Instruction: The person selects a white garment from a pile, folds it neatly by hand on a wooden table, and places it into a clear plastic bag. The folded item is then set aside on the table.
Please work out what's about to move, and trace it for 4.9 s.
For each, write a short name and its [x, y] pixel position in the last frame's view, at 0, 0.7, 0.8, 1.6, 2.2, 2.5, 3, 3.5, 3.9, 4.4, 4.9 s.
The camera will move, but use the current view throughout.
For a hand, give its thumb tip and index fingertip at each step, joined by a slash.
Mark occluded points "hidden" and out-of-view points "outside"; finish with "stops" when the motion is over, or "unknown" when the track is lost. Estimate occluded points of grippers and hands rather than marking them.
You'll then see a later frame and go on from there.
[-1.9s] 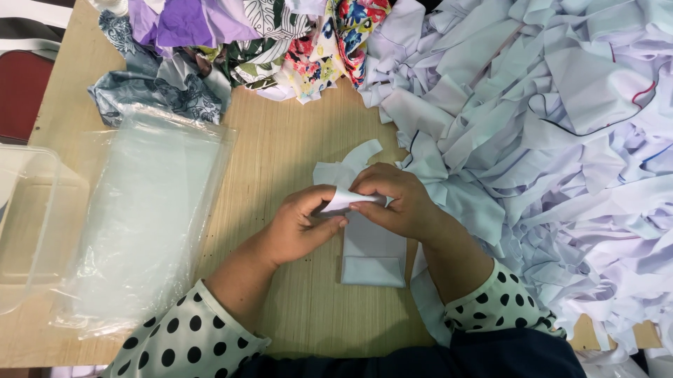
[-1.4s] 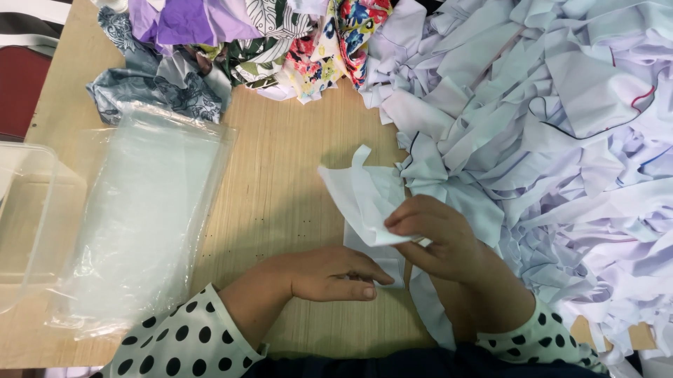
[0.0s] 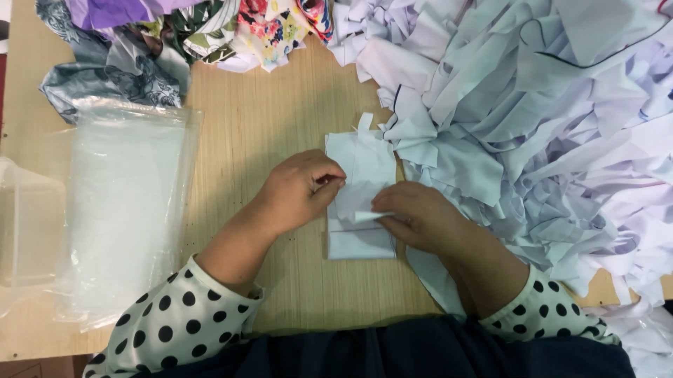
white fabric scrap: [363, 176] [360, 194] [361, 198] [361, 207] [362, 210] [359, 208] [358, 218] [360, 237] [360, 240] [362, 238] [361, 231]
folded white garment: [361, 233] [361, 233] [361, 233] [361, 233] [360, 227] [358, 228] [359, 235] [361, 248] [361, 248] [363, 236] [361, 225]
left hand: [339, 179]/[343, 177] [341, 333]/[349, 312] [340, 307]/[342, 300] [328, 216]/[331, 191] [334, 224]/[334, 201] [326, 272]/[317, 265] [335, 314]/[338, 316] [336, 319]/[344, 312] [346, 321]/[346, 312] [344, 307]/[344, 299] [350, 304]/[350, 295]
right hand: [378, 219]/[372, 211] [370, 255]/[368, 249] [367, 263]/[365, 258] [378, 205]/[377, 195] [372, 296]/[368, 275] [370, 282]/[370, 277] [370, 279]/[371, 276] [365, 311]/[365, 306] [358, 360]/[361, 319] [373, 308]/[371, 301] [367, 273]/[368, 270]

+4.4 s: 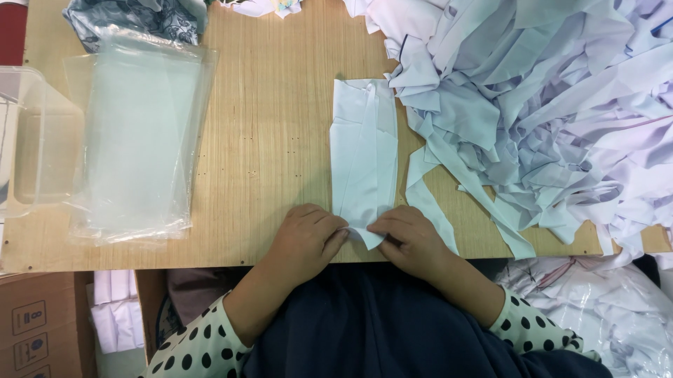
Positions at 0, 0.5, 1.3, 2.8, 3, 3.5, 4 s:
folded white garment: [364, 170] [363, 159] [365, 159] [364, 176] [364, 176] [368, 179] [370, 183]
right hand: [371, 235]/[370, 228] [367, 204]/[367, 202] [371, 228]/[374, 223] [369, 234]/[371, 228] [364, 246]/[368, 231] [376, 238]/[375, 234] [380, 221]/[380, 214]

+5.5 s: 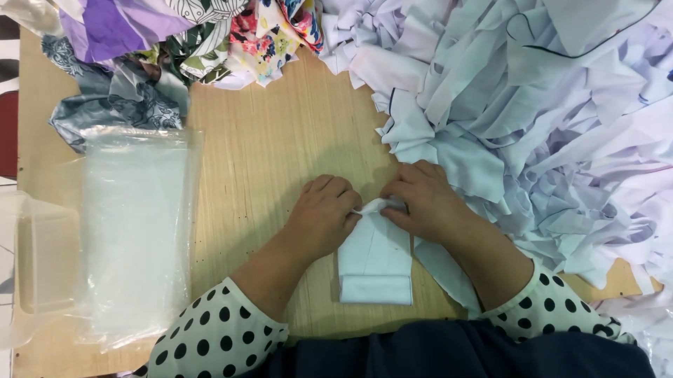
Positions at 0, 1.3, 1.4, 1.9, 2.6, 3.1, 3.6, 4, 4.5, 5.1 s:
folded white garment: [374, 253] [368, 240] [368, 240] [368, 242] [365, 229] stops
left hand: [353, 214]/[354, 208] [337, 212]/[339, 206] [334, 208]/[338, 199] [336, 210]/[337, 204] [328, 209]/[332, 211] [330, 211]/[333, 215] [332, 222]/[333, 222] [340, 217]/[339, 213] [339, 220]/[339, 215] [338, 220]/[340, 224]
right hand: [386, 212]/[386, 198] [379, 218]/[382, 213] [380, 214]/[384, 211] [384, 209]/[384, 200] [392, 207]/[389, 208] [393, 207]/[392, 213] [392, 213]/[393, 216] [392, 226]/[389, 221] [364, 220]/[363, 217] [370, 222]/[369, 217]

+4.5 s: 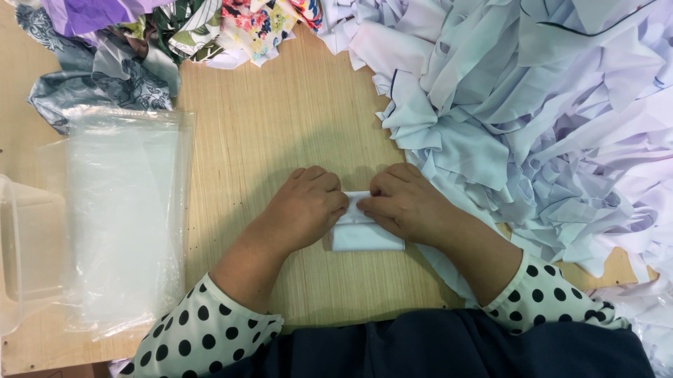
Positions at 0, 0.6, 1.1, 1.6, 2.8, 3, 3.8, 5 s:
left hand: [339, 208]/[339, 203] [339, 209]/[340, 213] [344, 226]/[339, 224] [341, 223]/[339, 217] [341, 209]/[342, 194] [338, 210]/[338, 195] [345, 211]/[345, 188] [344, 212]/[348, 191]
right hand: [365, 209]/[364, 206] [372, 211]/[370, 206] [370, 213]/[371, 208] [371, 210]/[372, 206] [364, 210]/[362, 195] [371, 207]/[369, 191] [371, 196]/[373, 189] [372, 206]/[372, 195]

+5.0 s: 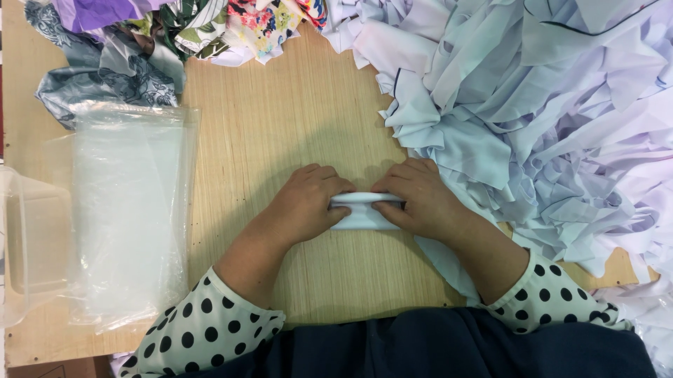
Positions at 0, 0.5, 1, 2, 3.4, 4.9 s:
left hand: [346, 209]/[351, 188] [344, 210]/[349, 204] [337, 211]/[344, 216] [367, 266]/[360, 216] [294, 336]/[276, 305] [193, 321]/[159, 325]
right hand: [375, 204]/[374, 193] [377, 208]/[376, 204] [381, 214]/[386, 217] [372, 244]/[365, 216] [305, 305]/[288, 286] [230, 282]/[228, 282]

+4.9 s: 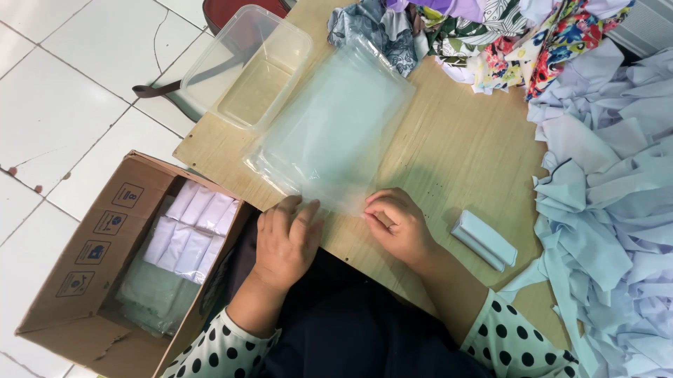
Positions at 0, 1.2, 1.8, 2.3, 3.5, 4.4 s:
clear plastic bag: [352, 142] [382, 164] [394, 173] [396, 176] [416, 195] [419, 226]
left hand: [318, 220]/[315, 202] [320, 214]/[321, 205] [365, 234]/[361, 235] [371, 234]/[367, 235] [411, 258]/[403, 253] [378, 226]/[389, 217]
right hand: [366, 212]/[367, 211] [409, 241]/[408, 242] [417, 242]/[414, 242] [415, 241]/[414, 243] [408, 266]/[406, 271] [460, 275]/[483, 271]

